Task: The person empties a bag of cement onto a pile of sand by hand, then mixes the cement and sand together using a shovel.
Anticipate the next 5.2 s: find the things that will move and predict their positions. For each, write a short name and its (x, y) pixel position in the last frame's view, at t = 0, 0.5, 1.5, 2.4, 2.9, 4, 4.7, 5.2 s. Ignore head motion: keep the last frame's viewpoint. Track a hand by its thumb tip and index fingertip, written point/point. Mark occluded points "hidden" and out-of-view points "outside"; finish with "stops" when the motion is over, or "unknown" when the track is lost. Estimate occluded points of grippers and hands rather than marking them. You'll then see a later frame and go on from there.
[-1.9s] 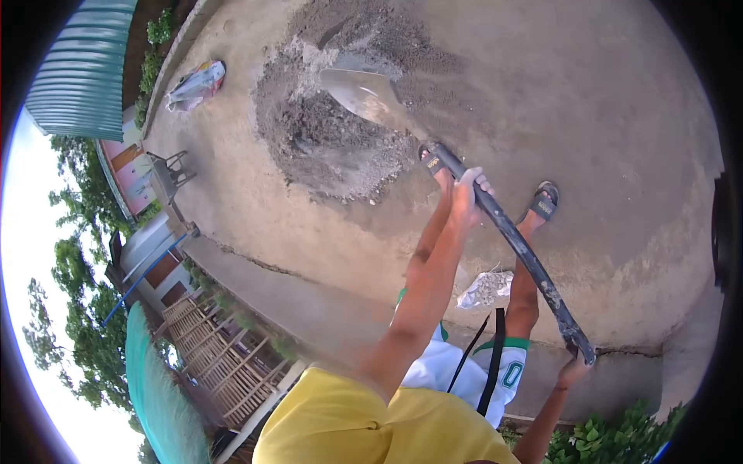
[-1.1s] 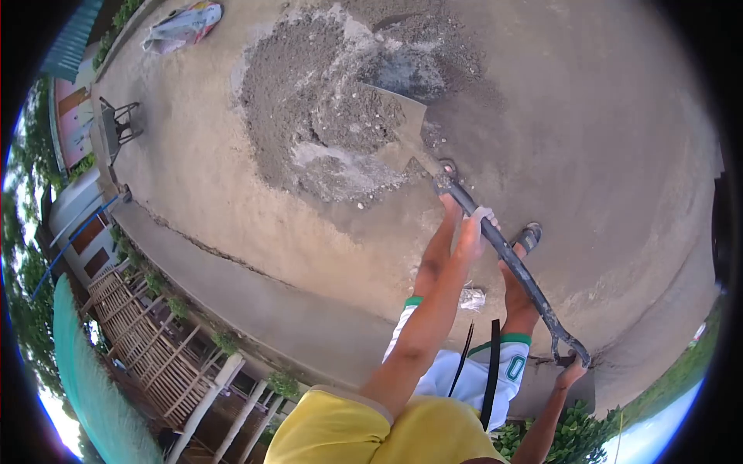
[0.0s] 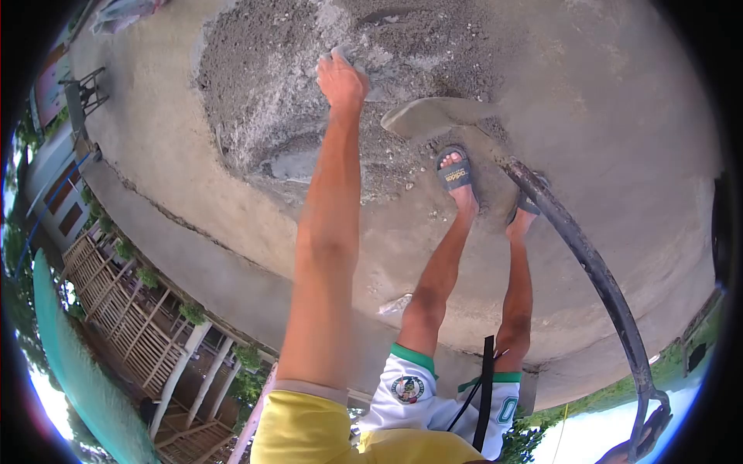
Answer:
metal shovel with black handle: (536, 191) (543, 183) (584, 240) (518, 194) (537, 267) (396, 276) (687, 172) (525, 50)
left hand: (356, 64)/(342, 52) (320, 47)/(318, 38) (598, 229)/(592, 239) (556, 223)/(551, 226) (576, 279)/(571, 282) (432, 294)/(440, 310) unknown
right hand: (648, 423)/(656, 416) (664, 405)/(669, 397) (643, 411)/(646, 406) (609, 356)/(603, 358) (610, 376)/(612, 369) (620, 386)/(631, 373) unknown

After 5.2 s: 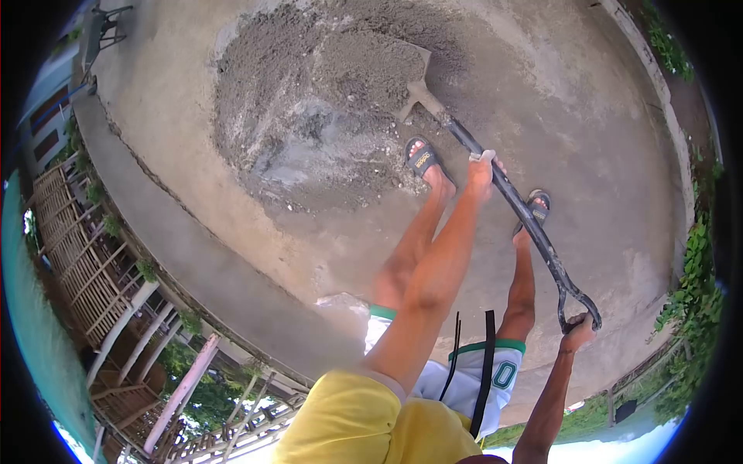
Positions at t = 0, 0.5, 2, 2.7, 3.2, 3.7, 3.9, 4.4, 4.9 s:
metal shovel with black handle: (467, 140) (425, 176) (519, 104) (444, 58) (389, 80) (553, 114) (451, 99) (300, 90) (589, 42)
left hand: (491, 152)/(491, 156) (467, 181)/(465, 190) (572, 99)/(571, 113) (470, 56)/(471, 60) (413, 62)/(420, 77) (582, 119)/(583, 126) (478, 96)/(479, 99) (317, 68)/(326, 72) (627, 40)/(629, 47)
right hand: (589, 312)/(583, 318) (582, 323)/(582, 314) (675, 286)/(669, 287) (655, 194)/(651, 203) (650, 220)/(647, 208) (698, 288)/(692, 299) (667, 214)/(664, 229) (676, 109)/(672, 89) unknown

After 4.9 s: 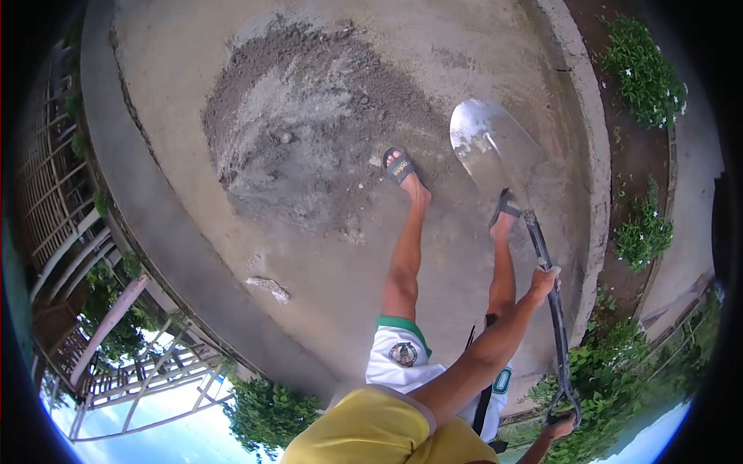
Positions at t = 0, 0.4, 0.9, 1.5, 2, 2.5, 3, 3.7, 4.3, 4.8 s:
metal shovel with black handle: (537, 238) (402, 130) (287, 186) (451, 103) (317, 128) (370, 8) (305, 12) (195, 63) outside (180, 44)
left hand: (560, 267)/(557, 272) (431, 138)/(432, 143) (311, 173)/(317, 187) (481, 115)/(481, 120) (315, 107)/(316, 117) outside outside/(331, 1) (215, 43)/(217, 45) outside (191, 31)/(193, 30)
right hand: (573, 411)/(566, 413) (546, 289)/(538, 297) (555, 299)/(563, 291) (589, 285)/(582, 291) (592, 239)/(587, 233) (669, 105)/(662, 111) outside outside unknown

